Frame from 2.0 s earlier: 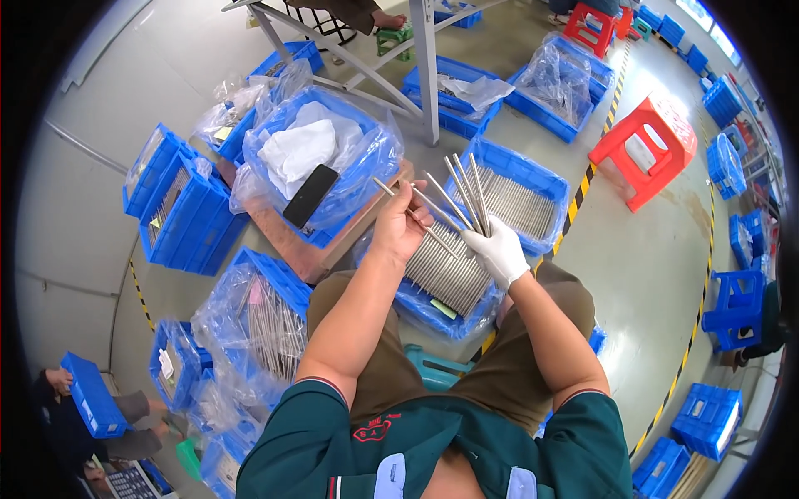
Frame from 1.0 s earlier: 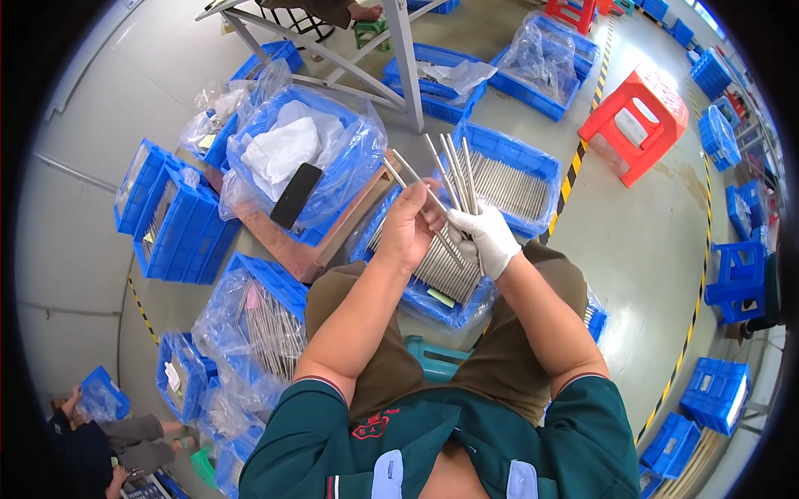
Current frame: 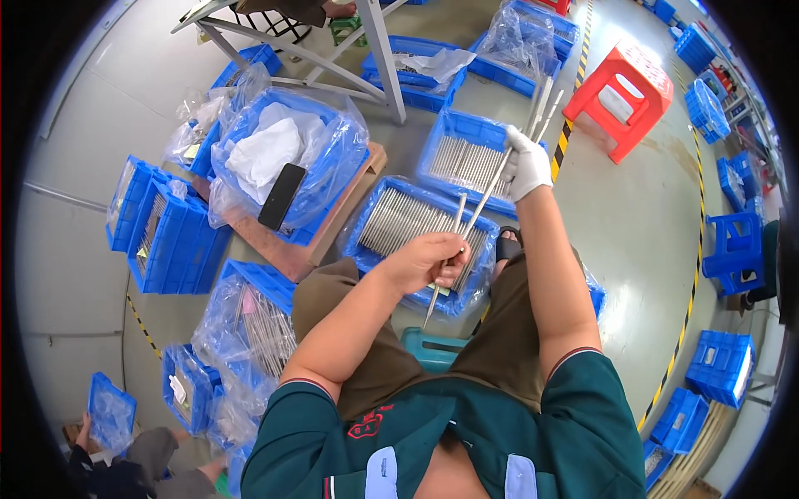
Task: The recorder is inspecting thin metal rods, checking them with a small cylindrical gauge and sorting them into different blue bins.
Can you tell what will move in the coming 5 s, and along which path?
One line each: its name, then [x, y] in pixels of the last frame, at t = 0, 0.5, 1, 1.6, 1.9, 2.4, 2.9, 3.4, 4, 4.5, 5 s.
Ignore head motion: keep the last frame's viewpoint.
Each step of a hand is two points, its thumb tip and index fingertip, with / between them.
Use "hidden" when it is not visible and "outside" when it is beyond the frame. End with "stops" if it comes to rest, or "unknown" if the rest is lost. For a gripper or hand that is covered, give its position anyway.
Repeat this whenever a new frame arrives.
bunch of thin metal rods: [521, 147] [443, 177] [446, 183] [445, 189] [442, 186] [452, 191] [468, 196] [449, 206] [425, 199] [414, 201] [423, 213]
left hand: [455, 234]/[461, 255] [434, 211]/[448, 229] [366, 169]/[382, 171] [382, 168]/[402, 168] [406, 179]/[422, 179] [432, 191]/[442, 206] [459, 207]/[466, 225] [425, 201]/[438, 219] [397, 176]/[410, 185] [383, 168]/[402, 172] [413, 177]/[429, 180]
right hand: [510, 126]/[514, 145] [427, 183]/[434, 194] [445, 203]/[446, 205] [441, 200]/[445, 202] [434, 193]/[434, 197] [451, 163]/[452, 173] [468, 153]/[474, 163] [469, 150]/[474, 171] [444, 182]/[448, 199] [442, 203]/[441, 206] [442, 194]/[441, 197]

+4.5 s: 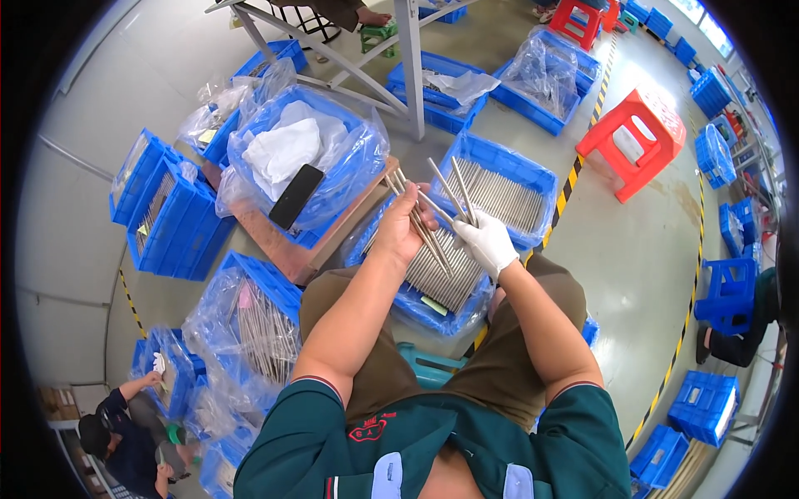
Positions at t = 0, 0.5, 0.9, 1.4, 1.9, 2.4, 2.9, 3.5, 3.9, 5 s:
bunch of thin metal rods: [432, 220] [440, 232] [435, 234] [455, 258] [455, 260] [440, 266] [434, 248] [417, 221] [417, 219] [447, 262]
left hand: [406, 182]/[424, 189] [435, 196]/[449, 200] [435, 199]/[445, 209] [472, 235]/[478, 249] [467, 225]/[470, 246] [450, 235]/[455, 253] [443, 213]/[449, 225] [400, 179]/[421, 185] [397, 178]/[417, 182] [454, 218]/[462, 238]
right hand: [458, 225]/[456, 227] [460, 216]/[459, 218] [464, 202]/[468, 205] [468, 190]/[469, 202] [484, 179]/[484, 194] [516, 159]/[514, 176] [451, 199]/[459, 215] [454, 229]/[451, 236] [458, 231]/[451, 229] [457, 195]/[455, 211]

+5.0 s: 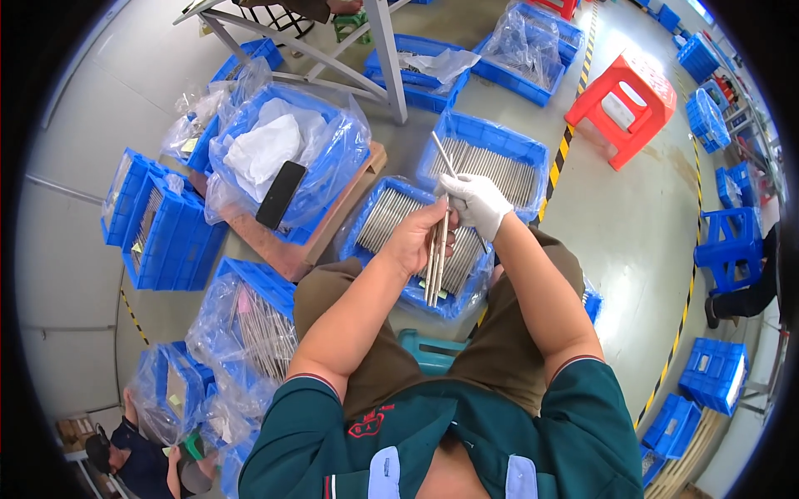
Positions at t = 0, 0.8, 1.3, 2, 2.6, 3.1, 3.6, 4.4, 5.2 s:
bunch of thin metal rods: [438, 247] [435, 249] [428, 233] [406, 211] [420, 227] [416, 220] [415, 223] [433, 242] [483, 218]
left hand: [441, 201]/[451, 220] [440, 215]/[449, 235] [419, 194]/[435, 210] [385, 171]/[405, 175] [418, 184]/[433, 194] [407, 180]/[425, 182] [422, 188]/[432, 199] [430, 210]/[442, 222] [440, 217]/[452, 229]
right hand: [442, 177]/[442, 194] [511, 133]/[508, 150] [432, 187]/[440, 202] [443, 216]/[432, 200] [441, 190]/[429, 198] [432, 208]/[429, 222] [438, 183]/[439, 206] [468, 167]/[468, 187] [491, 171]/[485, 182]

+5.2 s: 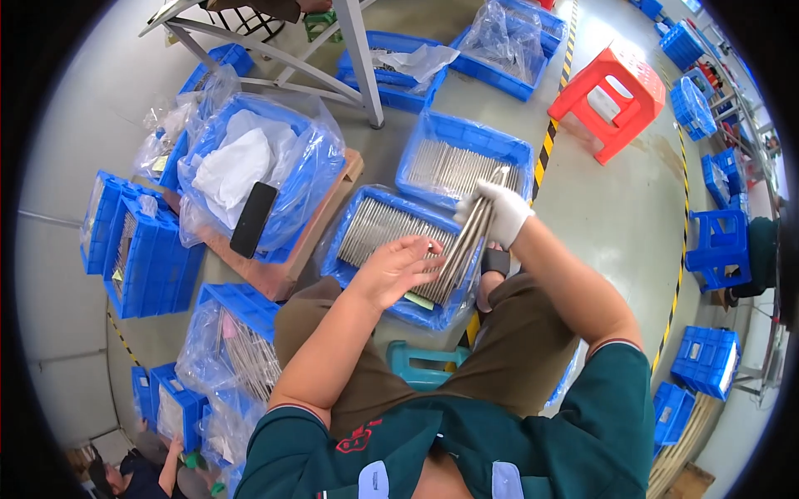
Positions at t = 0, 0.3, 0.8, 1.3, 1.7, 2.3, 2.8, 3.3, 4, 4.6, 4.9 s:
bunch of thin metal rods: [472, 232] [539, 155] [505, 183] [499, 194] [504, 191] [504, 191] [504, 191] hidden hidden hidden hidden
small cylindrical metal gauge: [432, 248] [409, 240] [390, 236] [394, 231] [397, 230] hidden hidden [394, 234] [342, 216] [313, 229] [311, 230]
left hand: [427, 242]/[440, 252] [403, 232]/[417, 246] [385, 230]/[400, 242] [387, 223]/[401, 240] [390, 223]/[406, 239] unknown
right hand: [479, 180]/[473, 193] [550, 128]/[543, 136] [502, 155]/[501, 163] [492, 181]/[499, 184] [497, 186]/[506, 188] [500, 189]/[503, 192] [487, 182]/[491, 186] [484, 180]/[490, 182] [413, 267]/[423, 263] [421, 262]/[426, 265] [434, 261]/[434, 262]

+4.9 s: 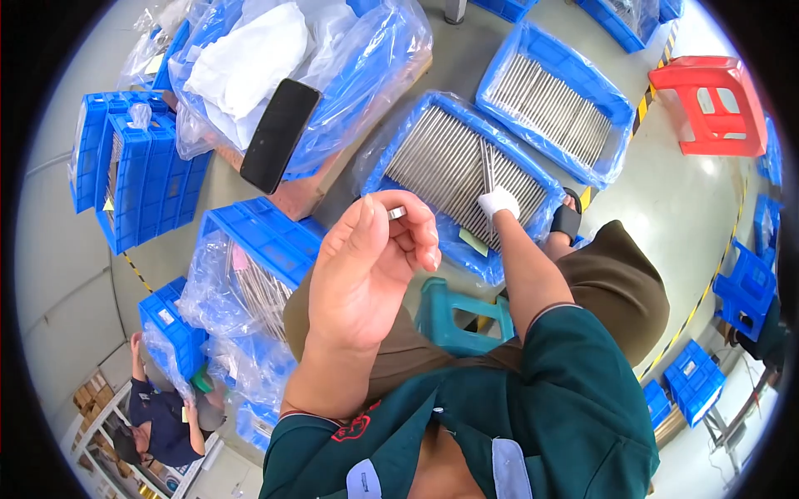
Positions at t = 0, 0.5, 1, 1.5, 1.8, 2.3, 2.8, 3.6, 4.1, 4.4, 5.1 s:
bunch of thin metal rods: [491, 185] [494, 171] [575, 207] [581, 189] [591, 194] [593, 204] [599, 201] [667, 194] [638, 190] [596, 181] [569, 197]
small cylindrical metal gauge: [396, 212] [397, 148] [438, 134] [518, 153] hidden hidden hidden hidden hidden hidden hidden
left hand: [356, 203]/[417, 213] [377, 146]/[412, 152] [411, 128]/[449, 127] [512, 152]/[534, 149] [526, 166]/[547, 166] [530, 180]/[550, 187] [550, 193]/[563, 195] [585, 267]/[580, 287] [576, 248]/[583, 263] [578, 265]/[569, 274] [474, 125]/[507, 131]
right hand: [491, 198]/[490, 198] [485, 179]/[483, 196] [560, 239]/[565, 238] [563, 213]/[558, 216] [569, 223]/[563, 210] [564, 230]/[560, 228] [572, 224]/[567, 223] [653, 156]/[643, 169] [600, 188]/[599, 196] [566, 189]/[561, 192] [556, 223]/[556, 224]

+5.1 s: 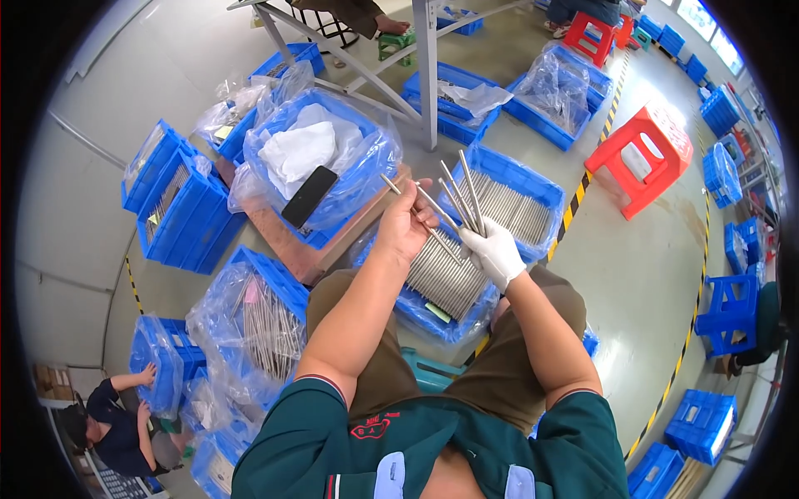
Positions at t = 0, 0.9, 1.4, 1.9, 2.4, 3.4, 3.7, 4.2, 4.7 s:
bunch of thin metal rods: [468, 215] [481, 210] [518, 208] [467, 227] [452, 218] [451, 229] stops
left hand: [409, 180]/[429, 185] [452, 211]/[460, 224] [482, 252]/[485, 273] [462, 231]/[473, 253] [427, 197]/[440, 207] [437, 201]/[447, 205] [438, 201]/[450, 204] [451, 208]/[463, 215] [450, 211]/[459, 217]
right hand: [462, 231]/[465, 234] [478, 201]/[480, 212] [520, 172]/[517, 183] [460, 212]/[461, 222] [474, 207]/[470, 228] [463, 222]/[456, 232] [462, 229]/[463, 239] [463, 219]/[463, 230] [460, 219]/[459, 231]

